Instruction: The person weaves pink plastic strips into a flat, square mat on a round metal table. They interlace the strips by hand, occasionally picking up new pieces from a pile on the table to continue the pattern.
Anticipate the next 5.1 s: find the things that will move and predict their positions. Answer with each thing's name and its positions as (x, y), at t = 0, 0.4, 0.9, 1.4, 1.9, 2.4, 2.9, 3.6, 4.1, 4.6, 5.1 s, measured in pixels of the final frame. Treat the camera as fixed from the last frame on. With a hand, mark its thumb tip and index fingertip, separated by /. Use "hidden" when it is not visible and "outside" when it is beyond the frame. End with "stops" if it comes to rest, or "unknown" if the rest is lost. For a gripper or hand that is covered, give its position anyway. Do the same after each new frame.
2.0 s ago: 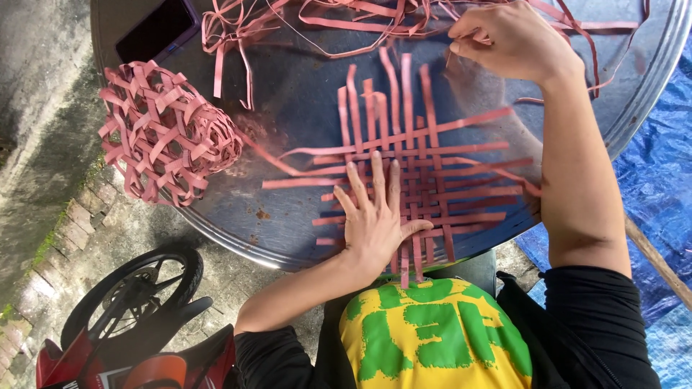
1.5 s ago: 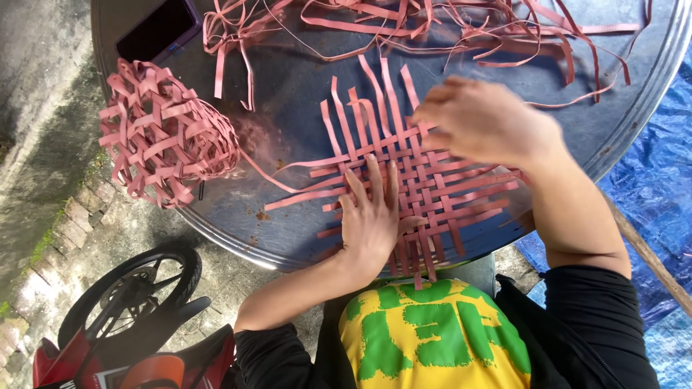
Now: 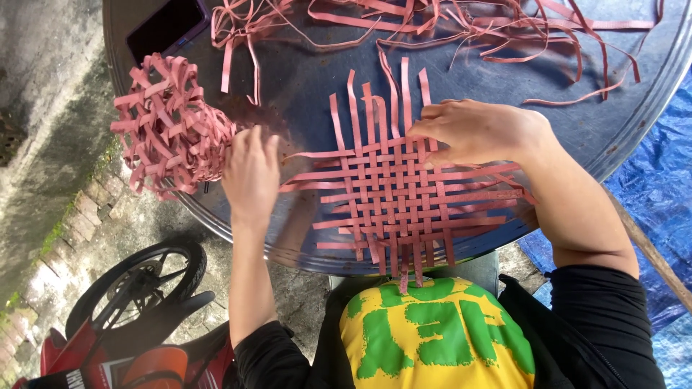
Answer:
left hand: (279, 141)/(262, 130) (258, 128)/(249, 119) (359, 180)/(360, 166) (365, 191)/(361, 166) (370, 173)/(364, 153) (370, 173)/(365, 155) (354, 154)/(349, 143) (328, 151)/(326, 161) (333, 153)/(327, 160) (334, 150)/(329, 157) (338, 150)/(333, 156)
right hand: (425, 162)/(412, 133) (430, 165)/(411, 131) (429, 162)/(415, 136) (431, 158)/(424, 144) (429, 157)/(417, 135) (429, 157)/(423, 141) (427, 157)/(419, 140) (428, 195)/(407, 169) (383, 227)/(350, 221) stops

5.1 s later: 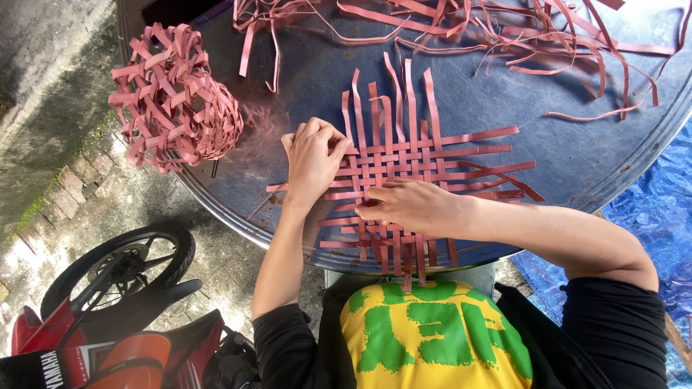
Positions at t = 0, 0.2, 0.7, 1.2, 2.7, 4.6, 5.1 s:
flat woven pink mat: (398, 194) (398, 194) (398, 194) (405, 194) (412, 199) (415, 197) (419, 191)
left hand: (351, 142)/(344, 148) (352, 142)/(346, 147) (356, 142)/(353, 137) (359, 143)/(364, 138) (406, 181)/(410, 145) (406, 181)/(415, 146) outside
right hand: (388, 223)/(362, 214) (388, 222)/(364, 216) (414, 205)/(383, 186) (423, 192)/(389, 176) (473, 205)/(439, 171) unknown

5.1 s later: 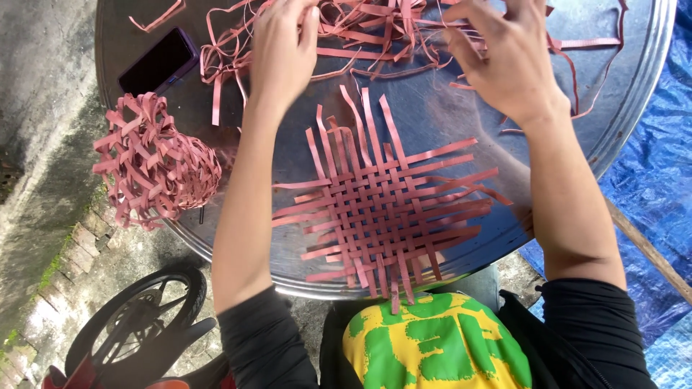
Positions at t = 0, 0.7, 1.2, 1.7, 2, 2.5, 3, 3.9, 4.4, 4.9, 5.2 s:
pink plastic strip: hidden hidden (306, 71) (399, 96) (395, 102) (393, 101) (403, 75) (411, 98) (406, 64) (396, 93) (363, 63)
left hand: (313, 14)/(319, 5) (296, 4)/outside (265, 126)/(261, 112) (350, 158)/(341, 137) (366, 166)/(357, 144) (351, 151)/(351, 132) (331, 141)/(334, 137) (321, 135)/(323, 135) (309, 130)/(308, 121) (306, 136)/(309, 132) (285, 131)/(256, 100)
right hand: (447, 27)/(450, 15) (439, 34)/(442, 23) (426, 43)/(435, 22) (401, 92)/(402, 75) (392, 102)/(397, 94) (390, 103)/(399, 96) (401, 95)/(411, 58) (454, 54)/(472, 69) (454, 18)/(462, 35) (399, 83)/(407, 51) (425, 61)/(436, 64)

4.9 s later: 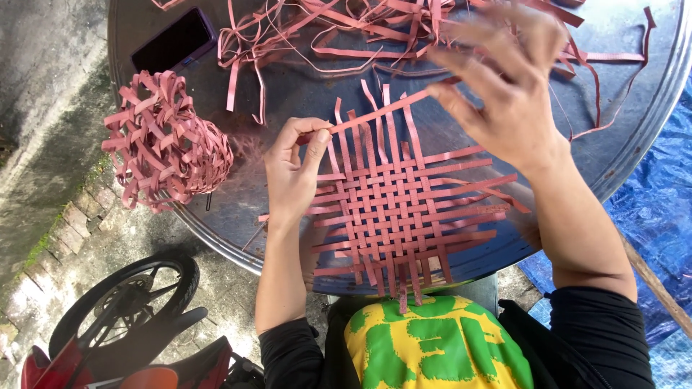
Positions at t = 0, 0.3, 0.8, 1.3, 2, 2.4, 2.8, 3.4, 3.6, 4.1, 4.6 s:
pink plastic strip: (419, 96) (387, 63) (389, 54) (360, 85) (351, 133) (348, 139) (348, 83) (372, 67) (373, 62) (385, 93) (381, 115)
left hand: (324, 132)/(327, 128) (303, 125)/(276, 92) (326, 134)/(322, 125) (332, 141)/(320, 113) (341, 129)/(331, 103) (359, 131)/(351, 123) (355, 131)/(345, 138) (354, 134)/(371, 136) (360, 142)/(368, 119) (378, 163)/(384, 156) (371, 188)/(391, 180)
right hand: (425, 86)/(435, 55) (451, 66)/(461, 70) (430, 85)/(425, 85) (403, 113)/(402, 117) (380, 137)/(377, 138) (378, 140)/(373, 142) (388, 114)/(381, 115) (395, 102)/(396, 106) (396, 104)/(391, 108) (415, 122)/(413, 123) (410, 135)/(403, 140)

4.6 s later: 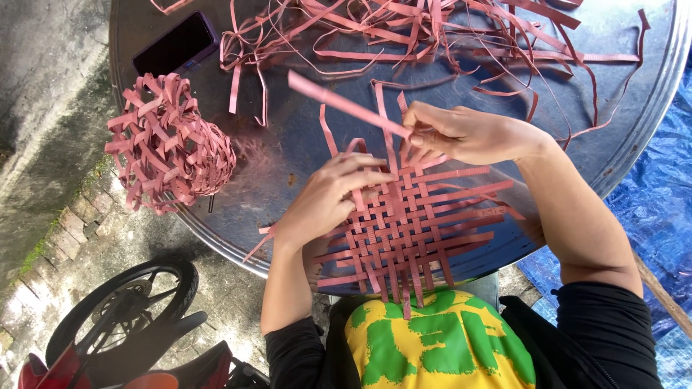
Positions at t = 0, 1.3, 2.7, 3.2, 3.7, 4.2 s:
pink plastic strip: (378, 120) (377, 151) (397, 151) (399, 152) (398, 149) (408, 152)
left hand: (370, 192)/(389, 184) (318, 159)/(312, 87) (382, 204)/(376, 153) (382, 204)/(377, 155) (378, 200)/(374, 157) (379, 199)/(377, 158)
right hand: (407, 139)/(401, 144) (401, 141)/(401, 150) (415, 144)/(409, 140) (419, 149)/(419, 147) (421, 146)/(416, 140) (438, 144)/(444, 145)

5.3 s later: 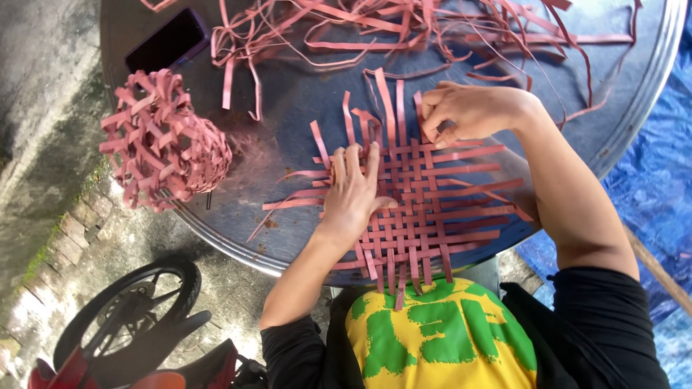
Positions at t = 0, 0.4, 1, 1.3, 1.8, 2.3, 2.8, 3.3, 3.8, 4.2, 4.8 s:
flat woven pink mat: (396, 207) (399, 208) (394, 209) (390, 205) (386, 203) (384, 203) (384, 201) (385, 200) (384, 200) (383, 201) (370, 202)
pink plastic strip: (398, 149) (405, 154) (397, 154) (393, 150) (381, 146) (382, 144) (383, 143) (384, 143) (383, 142) (382, 143) (373, 144)
left hand: (393, 208)/(373, 147) (395, 208)/(374, 155) (392, 209)/(371, 156) (382, 167)/(361, 131) (378, 138)/(370, 135) (374, 138)/(367, 135) (372, 136)/(368, 134) (377, 139)/(367, 134) (376, 139)/(365, 134) (376, 141)/(364, 134) (295, 135)/(285, 131)
right hand: (437, 147)/(445, 142) (437, 150)/(444, 149) (435, 151)/(444, 145) (420, 146)/(431, 131) (395, 166)/(400, 152) (396, 165)/(398, 150) (385, 122)/(392, 121) (378, 125)/(382, 129) (386, 132)/(392, 134) (395, 129)/(406, 135) (385, 198)/(356, 185)

